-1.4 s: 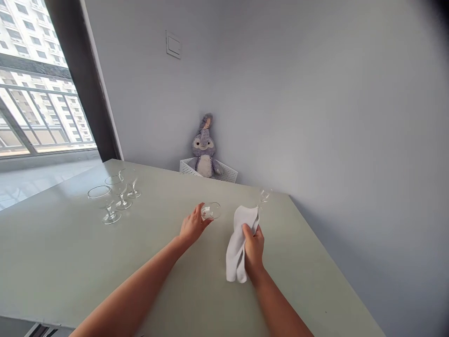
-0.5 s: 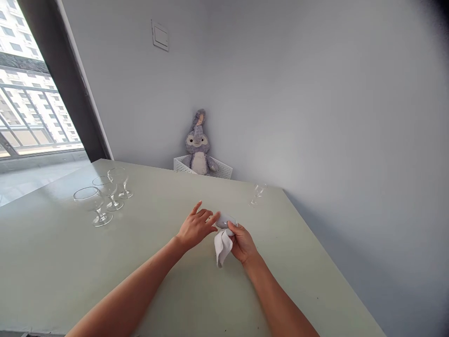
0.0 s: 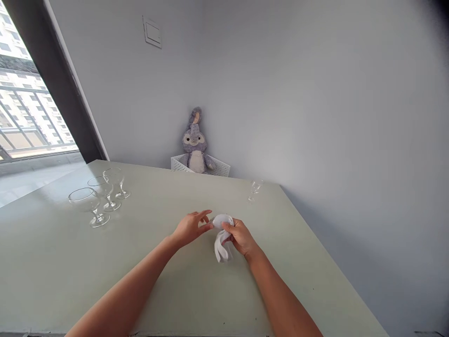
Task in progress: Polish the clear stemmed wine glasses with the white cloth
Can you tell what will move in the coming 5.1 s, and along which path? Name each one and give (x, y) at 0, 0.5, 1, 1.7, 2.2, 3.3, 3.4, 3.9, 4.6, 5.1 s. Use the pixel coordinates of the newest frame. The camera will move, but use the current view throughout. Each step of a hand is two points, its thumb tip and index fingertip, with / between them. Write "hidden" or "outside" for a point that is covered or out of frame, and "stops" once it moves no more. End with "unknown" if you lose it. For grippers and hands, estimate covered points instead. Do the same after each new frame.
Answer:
white cloth: (223, 236) (228, 236) (219, 238) (216, 213) (223, 217) (206, 238) (206, 240) (206, 240) (208, 221) (210, 248)
clear stemmed wine glass: (218, 223) (221, 224) (216, 230) (209, 220) (221, 220) (209, 227) (209, 229) (210, 229) (188, 215) (192, 221)
left hand: (212, 226)/(213, 217) (214, 228)/(215, 229) (211, 231)/(205, 239) (199, 226)/(199, 230) (213, 227)/(215, 213) (209, 219)/(209, 212) (209, 220)/(209, 213) (208, 218)/(207, 210) (193, 202)/(190, 207) (207, 216)/(193, 205)
right hand: (223, 222)/(219, 225) (227, 228)/(223, 227) (221, 240)/(218, 243) (210, 235)/(202, 222) (236, 210)/(226, 211) (213, 229)/(209, 234) (213, 229)/(208, 234) (213, 229)/(208, 234) (205, 247)/(200, 233) (212, 227)/(211, 227)

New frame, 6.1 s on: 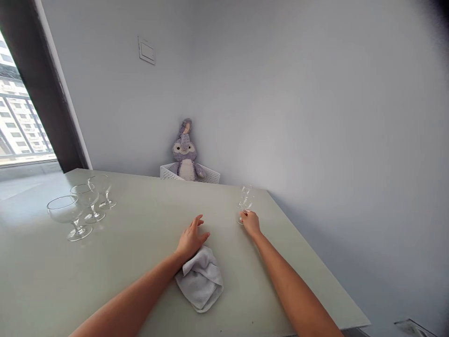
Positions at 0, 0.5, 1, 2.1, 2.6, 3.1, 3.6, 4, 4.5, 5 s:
white cloth: (201, 279) (201, 279) (201, 279) (205, 260) (217, 251) (208, 246) (210, 248) (211, 244) stops
clear stemmed wine glass: (69, 217) (69, 217) (69, 217) (98, 217) (205, 227) (205, 231) (208, 239) (211, 234) (205, 241) (205, 241)
left hand: (207, 233)/(203, 217) (204, 235)/(203, 218) (184, 214)/(183, 208) (122, 220)/(118, 218) (198, 228)/(199, 228) (199, 237)/(201, 229) (205, 247)/(207, 235) (205, 240)/(206, 233) (201, 241)/(200, 250) (202, 247)/(194, 251)
right hand: (242, 213)/(240, 217) (246, 210)/(245, 209) (199, 255)/(199, 245) (230, 223)/(220, 234) (238, 221)/(221, 220) (210, 245)/(206, 243) (215, 247)/(207, 251) (218, 233)/(211, 240) (212, 247)/(204, 248) (209, 260)/(208, 258)

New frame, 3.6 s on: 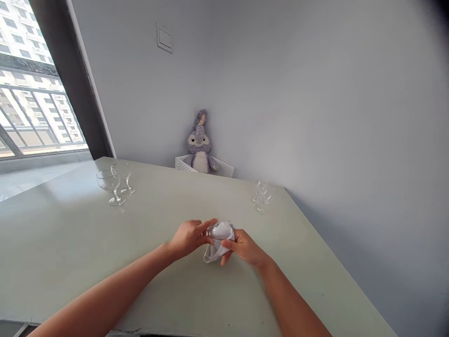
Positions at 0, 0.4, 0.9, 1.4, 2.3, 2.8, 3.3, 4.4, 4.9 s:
white cloth: (220, 241) (221, 237) (218, 239) (218, 237) (217, 219) (217, 224) (200, 255) (189, 265) (189, 265)
clear stemmed wine glass: (218, 231) (221, 226) (215, 233) (215, 233) (212, 225) (214, 219) (201, 222) (187, 199) (230, 193)
left hand: (214, 239)/(217, 227) (215, 232)/(216, 225) (211, 233)/(209, 241) (211, 238)/(203, 241) (206, 233)/(204, 238) (211, 228)/(211, 212) (209, 224)/(212, 219) (197, 208)/(186, 194) (207, 223)/(204, 210)
right hand: (225, 241)/(217, 243) (228, 226)/(221, 233) (222, 239)/(214, 239) (218, 252)/(217, 250) (214, 234)/(209, 220) (226, 223)/(216, 223) (211, 231)/(204, 231) (205, 227)/(208, 219) (224, 200)/(222, 200)

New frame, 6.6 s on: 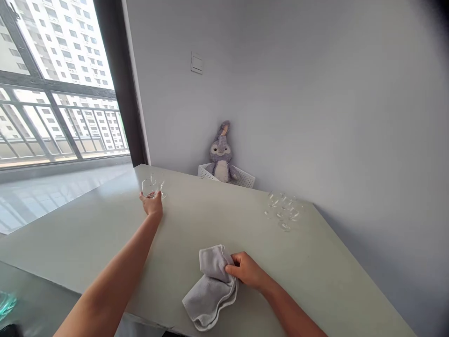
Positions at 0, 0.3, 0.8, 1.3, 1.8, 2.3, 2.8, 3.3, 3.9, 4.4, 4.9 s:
white cloth: (212, 286) (231, 258) (246, 238) (241, 247) (235, 244) (240, 243) (244, 241) (246, 245) (244, 245) (238, 243) (263, 226)
clear stemmed wine glass: (150, 192) (182, 199) (232, 225) (230, 233) (233, 235) (238, 239) (244, 232) (242, 240) (241, 239) (239, 233) (235, 225)
left hand: (160, 192)/(143, 190) (191, 200)/(181, 194) (229, 231)/(227, 215) (234, 238)/(232, 219) (230, 237)/(234, 223) (227, 239)/(238, 228) (228, 232)/(235, 228) (232, 245)/(231, 251) (233, 244)/(231, 244) (229, 237)/(228, 234) (224, 231)/(220, 235)
right hand: (226, 269)/(233, 275) (246, 236)/(246, 243) (250, 233)/(253, 235) (252, 236)/(251, 243) (237, 249)/(229, 236) (234, 251)/(229, 249) (252, 239)/(242, 236) (250, 248)/(241, 246) (245, 256)/(239, 250) (242, 245)/(235, 241) (258, 235)/(253, 226)

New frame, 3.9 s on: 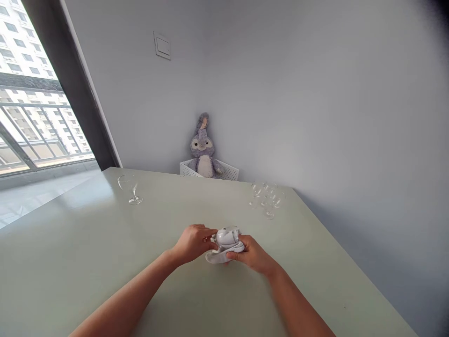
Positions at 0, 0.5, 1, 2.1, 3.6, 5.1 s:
white cloth: (225, 245) (220, 244) (245, 220) (223, 236) (224, 260) (213, 279)
clear stemmed wine glass: (223, 238) (221, 231) (217, 223) (232, 228) (207, 225) (256, 204)
left hand: (217, 243)/(215, 242) (212, 236)/(212, 233) (206, 231)/(203, 235) (214, 240)/(222, 221) (207, 220)/(212, 225) (214, 234)/(213, 223)
right hand: (229, 256)/(223, 250) (225, 243)/(219, 240) (242, 229)/(236, 221) (228, 235)/(219, 226) (227, 241)/(223, 240) (253, 210)/(252, 214)

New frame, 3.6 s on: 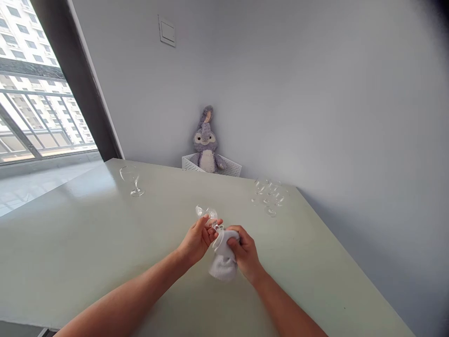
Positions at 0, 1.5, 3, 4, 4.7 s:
white cloth: (224, 256) (213, 274) (212, 276) (232, 239) (222, 250)
clear stemmed wine glass: (209, 220) (259, 201) (261, 205) stops
clear stemmed wine glass: (133, 181) (133, 181) hidden (218, 221) (230, 233)
left hand: (209, 215)/(214, 220) (215, 230)/(214, 218) unknown
right hand: (229, 237)/(225, 236) (255, 207)/(254, 211) (214, 255)/(217, 261) (245, 231)/(238, 230) (231, 232)/(225, 236)

